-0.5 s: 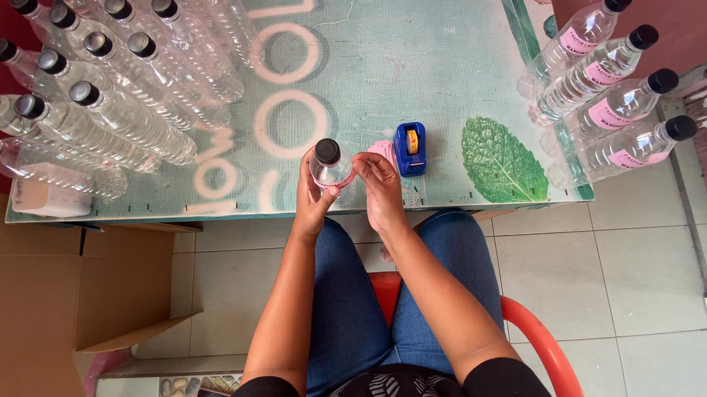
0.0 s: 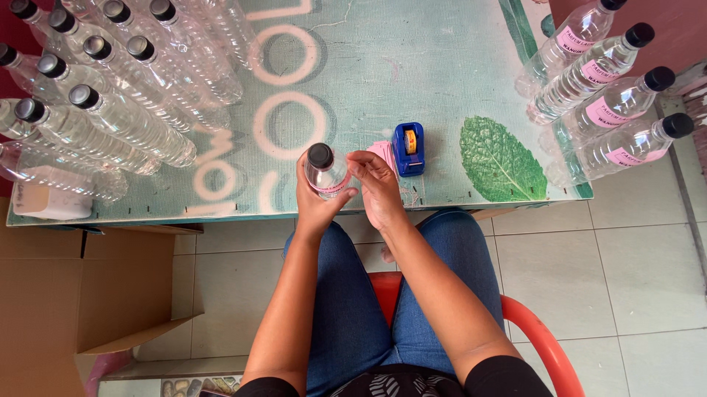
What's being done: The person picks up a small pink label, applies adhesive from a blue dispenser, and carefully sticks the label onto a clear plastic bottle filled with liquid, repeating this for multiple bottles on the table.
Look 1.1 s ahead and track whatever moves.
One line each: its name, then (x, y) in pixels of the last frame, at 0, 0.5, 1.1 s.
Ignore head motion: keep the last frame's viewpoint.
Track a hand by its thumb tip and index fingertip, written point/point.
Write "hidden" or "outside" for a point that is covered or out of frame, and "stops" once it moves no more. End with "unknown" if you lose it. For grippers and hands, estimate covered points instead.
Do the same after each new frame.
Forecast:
left hand: (357, 193)/(316, 150) (356, 193)/(325, 153) (352, 195)/(318, 165)

